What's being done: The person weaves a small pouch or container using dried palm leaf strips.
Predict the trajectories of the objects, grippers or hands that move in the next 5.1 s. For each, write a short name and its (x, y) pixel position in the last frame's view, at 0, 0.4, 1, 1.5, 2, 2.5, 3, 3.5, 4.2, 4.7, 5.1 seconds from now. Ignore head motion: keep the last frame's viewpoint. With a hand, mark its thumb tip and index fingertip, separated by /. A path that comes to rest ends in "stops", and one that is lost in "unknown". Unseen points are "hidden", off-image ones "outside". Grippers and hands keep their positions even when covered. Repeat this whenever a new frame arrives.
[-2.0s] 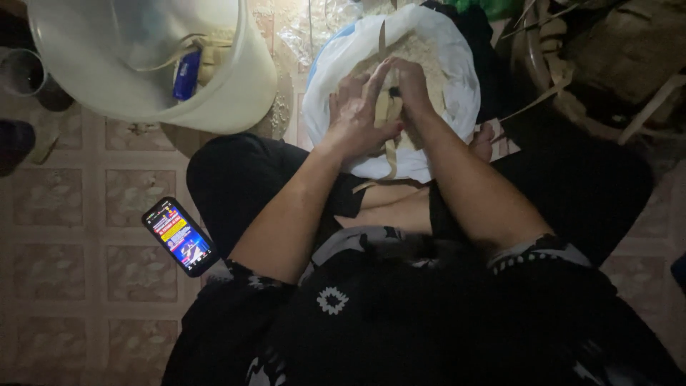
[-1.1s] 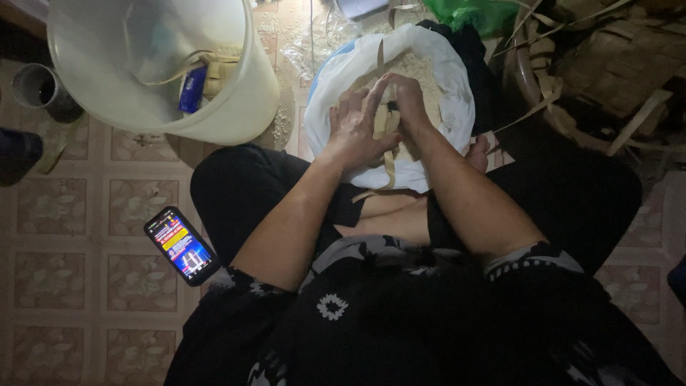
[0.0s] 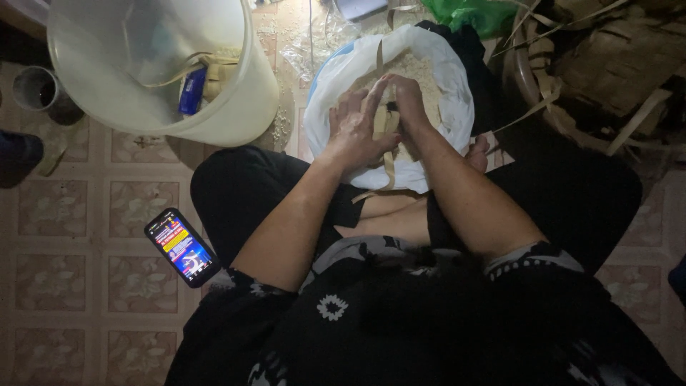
right hand: (384, 78)/(379, 89) (384, 76)/(379, 89) (389, 80)/(378, 86) (390, 80)/(377, 84) (391, 81)/(375, 84) (390, 80)/(376, 84) (390, 81)/(377, 86) (389, 82)/(377, 87) (390, 82)/(381, 92) (392, 84)/(383, 93) (430, 134)/(419, 141)

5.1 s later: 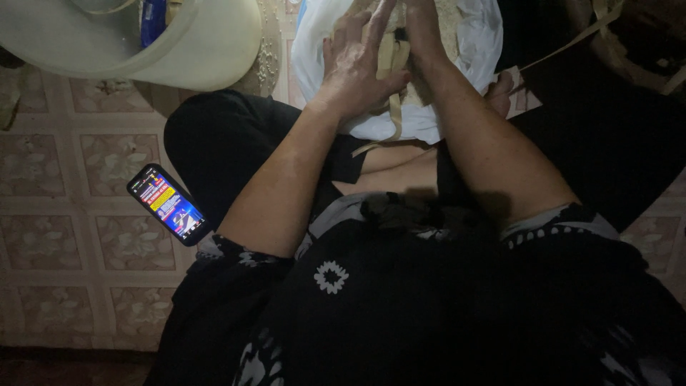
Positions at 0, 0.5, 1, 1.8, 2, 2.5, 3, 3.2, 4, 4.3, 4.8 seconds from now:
right hand: (446, 70)/(433, 79) (399, 4)/(388, 15) (399, 1)/(387, 12) stops

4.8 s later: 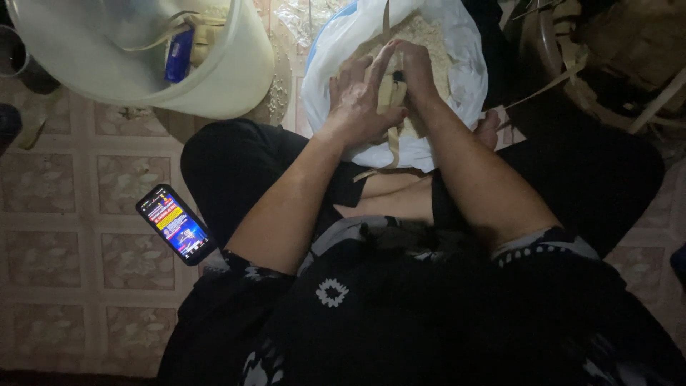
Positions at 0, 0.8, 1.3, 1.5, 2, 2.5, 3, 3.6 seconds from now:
right hand: (397, 48)/(384, 54) (398, 50)/(385, 54) (402, 49)/(386, 55) (410, 43)/(397, 37) (410, 46)/(397, 42) (409, 44)/(407, 48) (424, 28)/(414, 32) (444, 18)/(437, 23)

